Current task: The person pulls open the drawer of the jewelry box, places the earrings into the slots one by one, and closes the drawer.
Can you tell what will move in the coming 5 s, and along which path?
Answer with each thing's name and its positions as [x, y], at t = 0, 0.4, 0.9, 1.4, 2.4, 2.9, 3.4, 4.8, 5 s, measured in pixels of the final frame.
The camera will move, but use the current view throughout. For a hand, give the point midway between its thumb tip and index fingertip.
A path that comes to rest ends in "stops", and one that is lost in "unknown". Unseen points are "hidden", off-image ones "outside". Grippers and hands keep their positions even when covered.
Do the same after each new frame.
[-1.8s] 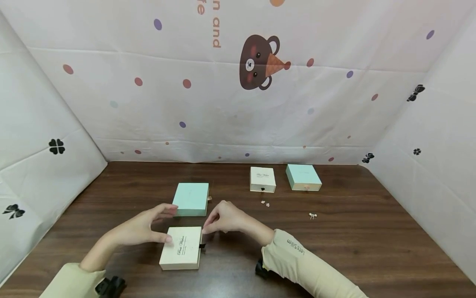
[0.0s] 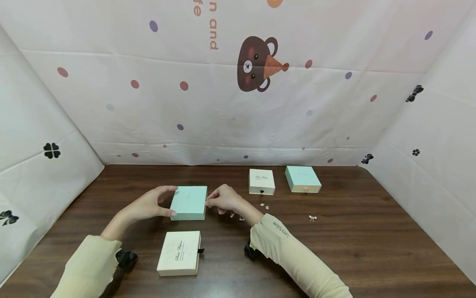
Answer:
right hand: [205, 205] [206, 204] [207, 203] [206, 204] [206, 205] [208, 205] [212, 205] [222, 206] [223, 205]

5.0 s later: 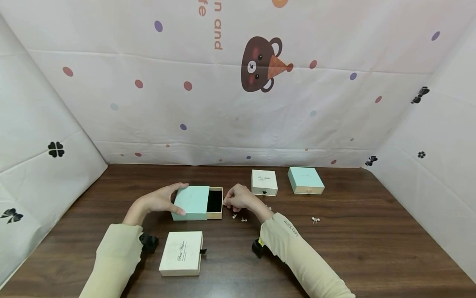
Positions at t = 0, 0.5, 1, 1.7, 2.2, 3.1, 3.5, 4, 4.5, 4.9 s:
right hand: [225, 206] [226, 206] [227, 206] [230, 206] [231, 207] [233, 206] [235, 206] [239, 211] [239, 214] [237, 216]

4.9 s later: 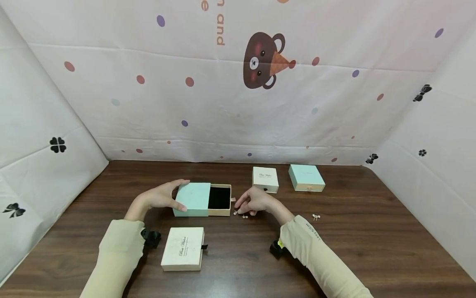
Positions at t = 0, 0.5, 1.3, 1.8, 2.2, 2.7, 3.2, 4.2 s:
small silver earring: [235, 213] [235, 214] [233, 214] [236, 211] [237, 209] [237, 203] [237, 200] [229, 191]
right hand: [238, 213] [236, 217] [235, 218] [237, 213] [239, 210] [240, 205] [240, 202] [230, 194]

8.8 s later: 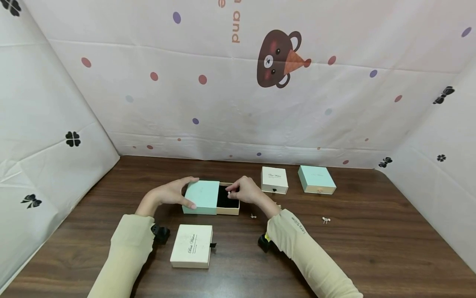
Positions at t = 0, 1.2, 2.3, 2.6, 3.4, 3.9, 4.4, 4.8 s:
right hand: [227, 195] [227, 194] [229, 194] [237, 190] [249, 211] [253, 219] stops

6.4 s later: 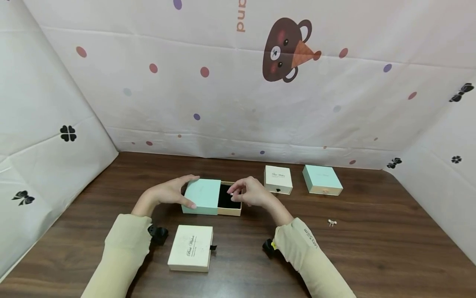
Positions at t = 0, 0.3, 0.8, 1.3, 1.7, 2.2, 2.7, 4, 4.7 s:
right hand: [230, 198] [229, 201] [229, 201] [229, 203] [229, 204] [230, 204] [228, 204] [229, 205] [242, 195]

